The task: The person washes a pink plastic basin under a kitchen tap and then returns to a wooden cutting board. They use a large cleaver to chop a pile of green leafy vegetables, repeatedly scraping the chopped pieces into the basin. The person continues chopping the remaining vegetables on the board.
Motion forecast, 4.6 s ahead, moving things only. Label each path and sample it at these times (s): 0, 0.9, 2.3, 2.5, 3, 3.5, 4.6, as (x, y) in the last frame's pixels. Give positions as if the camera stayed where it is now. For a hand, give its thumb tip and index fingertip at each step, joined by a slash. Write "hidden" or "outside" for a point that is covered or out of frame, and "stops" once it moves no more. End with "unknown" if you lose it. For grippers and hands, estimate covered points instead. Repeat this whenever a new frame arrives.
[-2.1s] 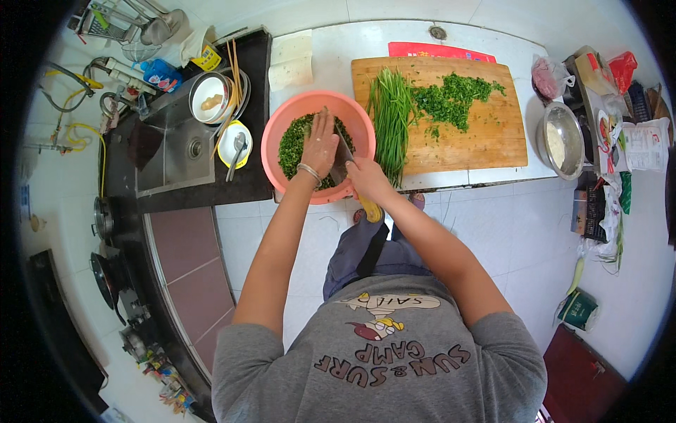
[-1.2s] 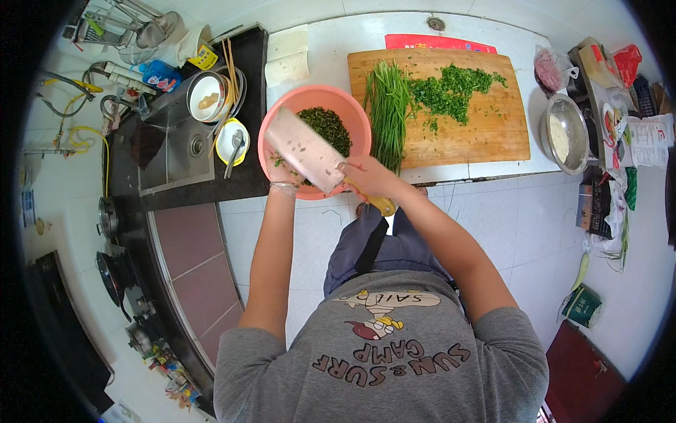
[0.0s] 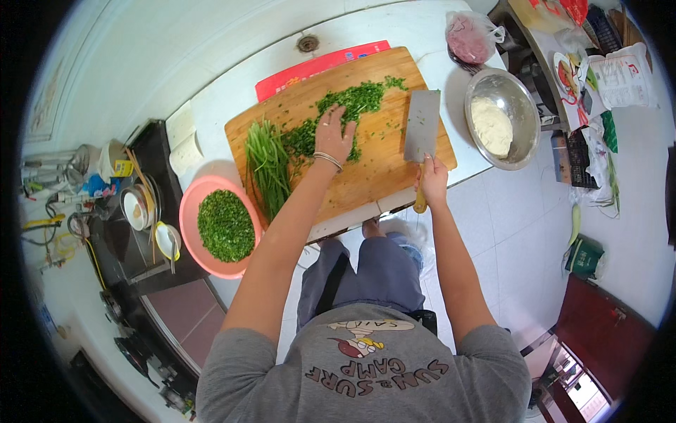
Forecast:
large cleaver with yellow wooden handle: (421, 135) (400, 114) (379, 145) (375, 140) (414, 139) (397, 142) (337, 166)
pile of chopped green chives: (340, 110) (342, 113) (338, 123) (338, 123) (338, 124) (342, 120) (317, 120)
left hand: (351, 124)/(340, 110) (365, 134)/(362, 132) (370, 153)/(371, 149) (370, 155)/(371, 148) (342, 155)/(335, 144) (336, 132)/(322, 120) (325, 152)/(318, 137)
right hand: (426, 156)/(419, 165) (412, 135)/(414, 145) (397, 173)/(403, 175) (393, 167)/(400, 170) (419, 163)/(418, 172) (402, 164)/(402, 173) (335, 196)/(337, 204)

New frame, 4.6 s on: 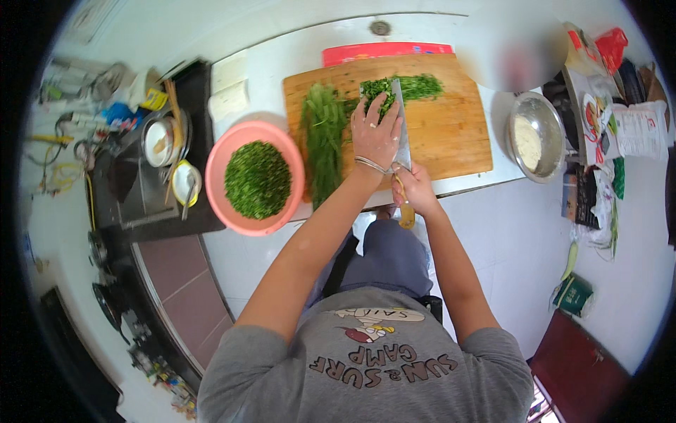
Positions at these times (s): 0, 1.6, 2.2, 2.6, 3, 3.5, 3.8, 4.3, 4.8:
large cleaver with yellow wooden handle: (401, 137) (274, 189) (423, 144) (461, 113) (441, 105) (436, 122) (431, 136) (290, 181) (276, 181)
pile of chopped green chives: (378, 97) (405, 88) (405, 88) (410, 91) (413, 93) (418, 98) (414, 103) (270, 149) (266, 164)
left hand: (397, 121)/(395, 106) (250, 167)/(241, 152) (361, 142)/(352, 119) (401, 92)/(384, 76) (417, 84)/(406, 71) (436, 98)/(430, 84) (432, 108)/(425, 91) (275, 150)/(263, 138) (269, 183)/(263, 162)
right hand: (394, 166)/(393, 173) (285, 197)/(289, 211) (426, 162)/(419, 171) (467, 129)/(460, 137) (448, 122)/(446, 133) (436, 138)/(435, 147) (429, 155)/(428, 167) (296, 197)/(302, 210) (283, 197)/(288, 210)

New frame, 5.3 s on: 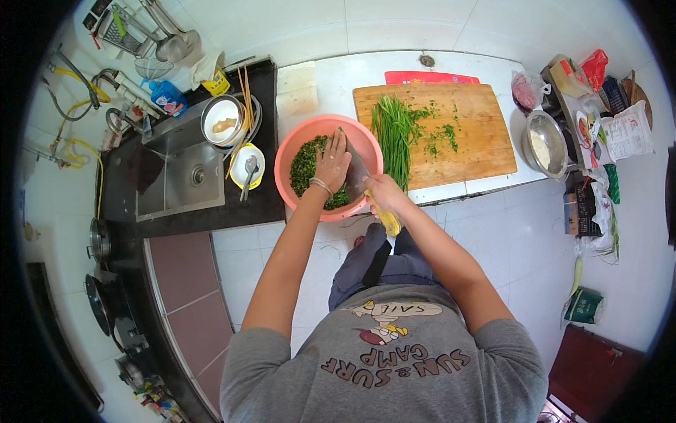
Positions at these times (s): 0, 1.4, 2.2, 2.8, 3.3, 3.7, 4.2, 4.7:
large cleaver with yellow wooden handle: (357, 172) (348, 157) (457, 147) (478, 158) (474, 159) (452, 145) (460, 144) (367, 161)
left hand: (345, 154)/(335, 135) (288, 164)/(317, 157) (406, 160)/(400, 151) (437, 162)/(425, 140) (436, 136)/(427, 122) (432, 131)/(420, 118) (454, 128)/(446, 115) (341, 154)/(330, 139)
right hand: (365, 178)/(366, 194) (362, 173)/(366, 184) (459, 164)/(456, 174) (483, 174)/(480, 181) (479, 174)/(475, 181) (460, 160)/(459, 169) (463, 160)/(462, 169) (378, 173)/(380, 186)

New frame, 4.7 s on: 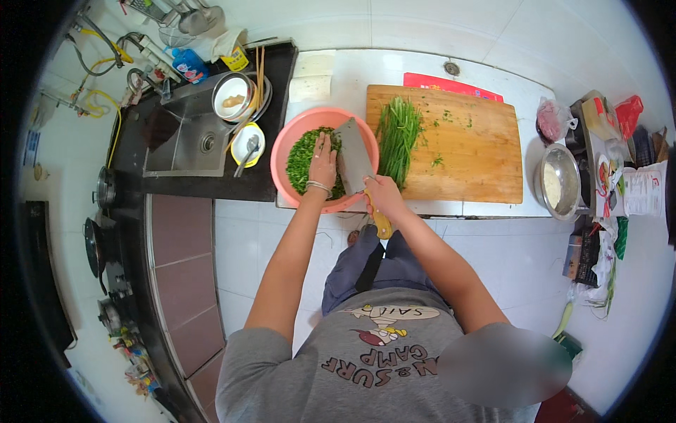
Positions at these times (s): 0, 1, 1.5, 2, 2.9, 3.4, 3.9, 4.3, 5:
large cleaver with yellow wooden handle: (357, 164) (309, 180) (365, 157) (472, 172) (508, 172) (460, 162) (452, 153) (458, 162) (462, 150)
bunch of green chives with pale stems: (397, 141) (397, 141) (397, 141) (392, 153) (444, 158) (438, 160) (442, 162) (470, 151) (477, 148)
left hand: (335, 152)/(328, 135) (279, 148)/(299, 140) (317, 151)/(315, 148) (410, 135)/(373, 107) (459, 176)/(463, 138) (438, 174)/(437, 144) (438, 169)/(440, 154) (439, 168)/(441, 154) (416, 145)/(411, 136)
right hand: (365, 178)/(365, 192) (330, 196)/(332, 208) (376, 179)/(376, 192) (474, 190)/(469, 202) (506, 193)/(505, 202) (466, 186)/(468, 190) (457, 180)/(458, 184) (464, 186)/(466, 190) (463, 172)/(463, 174)

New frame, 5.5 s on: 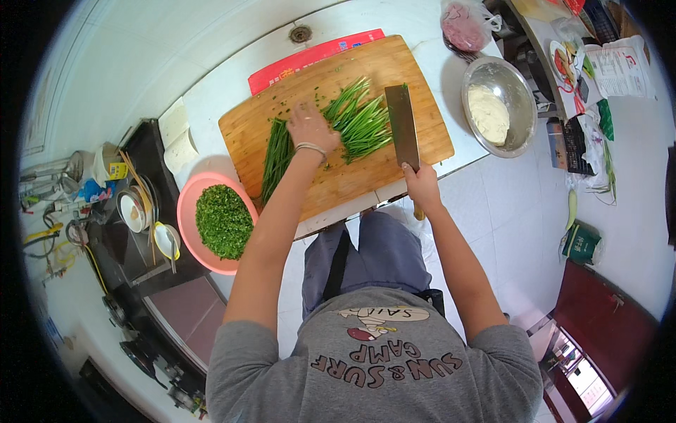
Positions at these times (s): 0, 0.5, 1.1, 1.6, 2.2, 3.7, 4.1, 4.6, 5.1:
large cleaver with yellow wooden handle: (404, 135) (423, 140) (416, 130) (396, 131) (423, 152) (379, 130) (377, 130) (384, 119) (373, 130)
bunch of green chives with pale stems: (359, 121) (373, 124) (373, 139) (365, 135) (359, 140) (351, 143) stops
left hand: (335, 134)/(305, 101) (383, 153)/(360, 103) (359, 155)/(373, 121) (367, 143)/(325, 155) (375, 132)/(347, 114) (368, 147)/(353, 124) (366, 146)/(356, 128) stops
right hand: (404, 166)/(407, 168) (422, 169)/(422, 174) (418, 160)/(423, 164) (410, 159)/(415, 160) (423, 179)/(426, 189) (394, 157)/(399, 159) (395, 160)/(399, 162) (393, 150)/(398, 148) (391, 159)/(394, 158)

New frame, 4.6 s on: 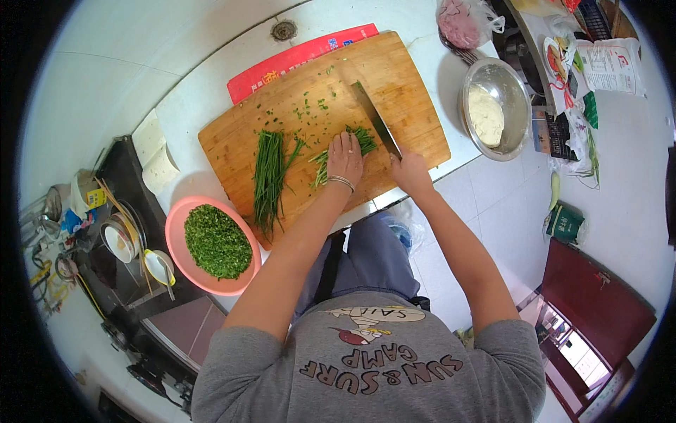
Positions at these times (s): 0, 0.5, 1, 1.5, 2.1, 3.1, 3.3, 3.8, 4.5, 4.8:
large cleaver with yellow wooden handle: (380, 126) (368, 137) (375, 139) (360, 128) (365, 136) (378, 145) (372, 144) (363, 125) (355, 133) (362, 137)
right hand: (392, 160)/(395, 157) (389, 168)/(391, 166) (394, 170)/(397, 169) (379, 157)/(382, 153) (388, 171)/(390, 168) (392, 175)/(397, 175) (390, 176)/(393, 175) (379, 157)/(381, 155) (373, 161)/(376, 158) (381, 169)/(384, 166)

